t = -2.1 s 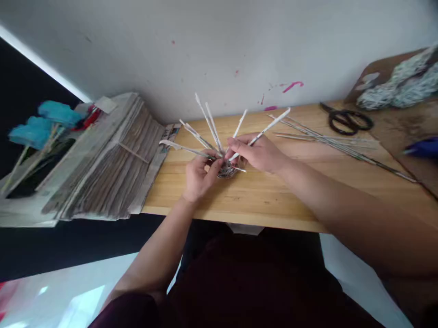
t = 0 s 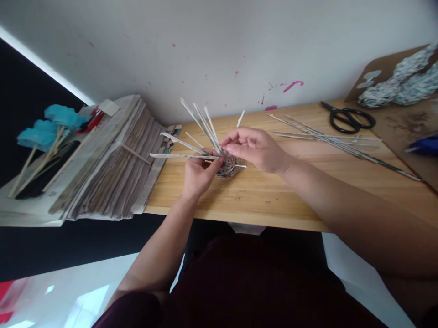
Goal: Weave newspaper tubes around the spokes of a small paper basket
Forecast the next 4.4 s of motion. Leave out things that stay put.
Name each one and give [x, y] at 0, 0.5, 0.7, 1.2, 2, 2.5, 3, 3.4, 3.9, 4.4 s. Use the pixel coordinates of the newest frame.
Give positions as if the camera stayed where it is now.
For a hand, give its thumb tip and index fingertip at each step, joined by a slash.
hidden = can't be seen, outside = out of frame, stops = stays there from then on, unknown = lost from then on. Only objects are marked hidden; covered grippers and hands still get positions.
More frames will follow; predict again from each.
right hand: [223, 148]/[220, 150] [227, 161]/[229, 162] [228, 171]/[227, 161] [230, 161]/[232, 163] [226, 155]/[230, 155] [223, 155]/[229, 152] [233, 147]/[238, 147] [227, 159]/[223, 161] [231, 161]/[228, 163] [229, 158]/[231, 161]

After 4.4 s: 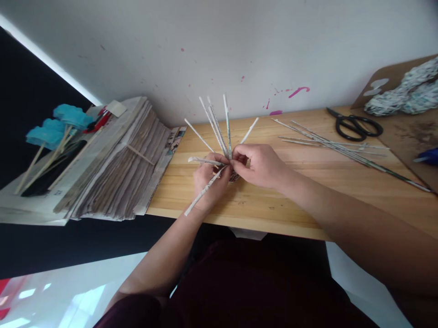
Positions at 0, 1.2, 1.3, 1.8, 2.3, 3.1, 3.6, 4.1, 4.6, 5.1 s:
left hand: [229, 165]/[226, 164] [230, 168]/[229, 169] [229, 168]/[229, 169] [231, 167]/[229, 169] [232, 166]/[228, 169] [231, 168]/[232, 171] stops
right hand: [234, 162]/[235, 165] [230, 157]/[236, 161] [229, 157]/[237, 163] [230, 155]/[235, 156] [229, 152]/[235, 153] [234, 148]/[231, 134] [239, 145]/[231, 140] [225, 162]/[223, 140] [223, 156]/[220, 158] [227, 151]/[221, 152]

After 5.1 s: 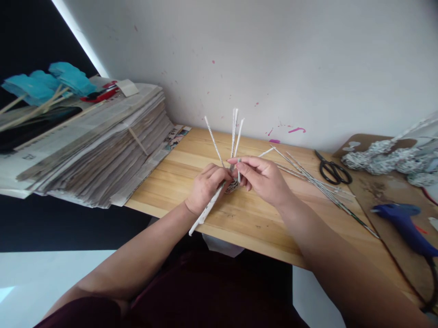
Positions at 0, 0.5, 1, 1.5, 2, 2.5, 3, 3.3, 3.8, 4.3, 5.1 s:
right hand: [234, 164]/[226, 163] [235, 171]/[230, 167] [249, 160]/[245, 153] [244, 162]/[247, 141] [246, 160]/[249, 137] [246, 161]/[245, 159] [251, 158]/[255, 133] [248, 159]/[250, 141] [246, 159]/[246, 154] [252, 153]/[251, 153] [241, 177]/[236, 158]

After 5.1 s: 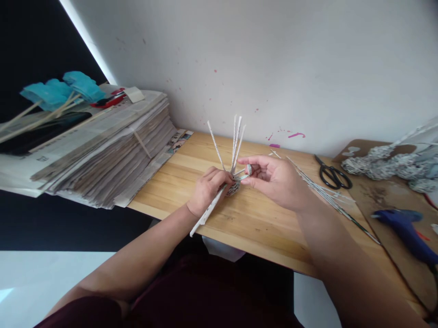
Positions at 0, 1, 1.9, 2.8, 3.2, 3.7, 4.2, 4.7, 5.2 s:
right hand: [240, 180]/[236, 162] [239, 169]/[232, 162] [245, 158]/[248, 156] [251, 156]/[259, 156] [250, 160]/[252, 153] [244, 183]/[243, 168] [239, 170]/[237, 169] [240, 160]/[236, 167] [234, 171]/[233, 165]

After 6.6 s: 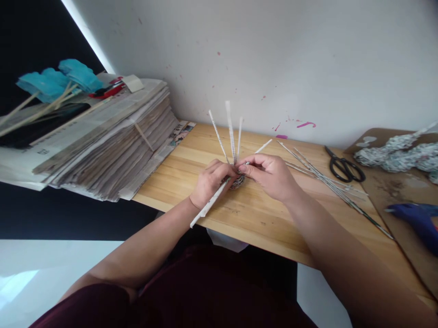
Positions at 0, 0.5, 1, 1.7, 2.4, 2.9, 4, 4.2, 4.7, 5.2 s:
right hand: [236, 166]/[235, 167] [239, 168]/[231, 164] [242, 169]/[241, 171] [239, 167]/[234, 168] [243, 172]/[237, 179] [242, 169]/[238, 172] [243, 172]/[234, 178] [246, 170]/[234, 174] [243, 172]/[236, 175] [245, 171]/[236, 171]

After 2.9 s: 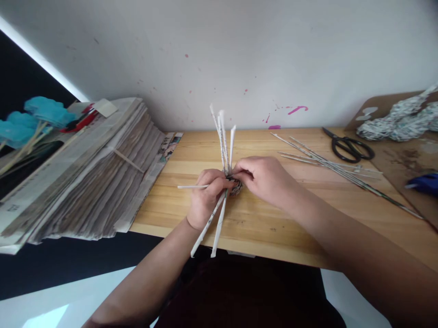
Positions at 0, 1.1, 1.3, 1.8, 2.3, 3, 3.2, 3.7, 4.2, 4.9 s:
left hand: [233, 185]/[235, 185] [233, 185]/[232, 184] [233, 183]/[231, 184] [232, 184]/[232, 185] [234, 189]/[236, 188] [231, 184]/[232, 186] [232, 184]/[231, 185] [230, 189]/[231, 190] [233, 198]/[240, 198] [232, 187]/[229, 194]
right hand: [238, 174]/[234, 179] [240, 177]/[231, 186] [242, 175]/[230, 182] [240, 177]/[232, 182] [241, 176]/[231, 178] [238, 177]/[237, 185] [233, 173]/[234, 178] [229, 174]/[229, 180] [229, 177]/[233, 181] [236, 173]/[238, 172]

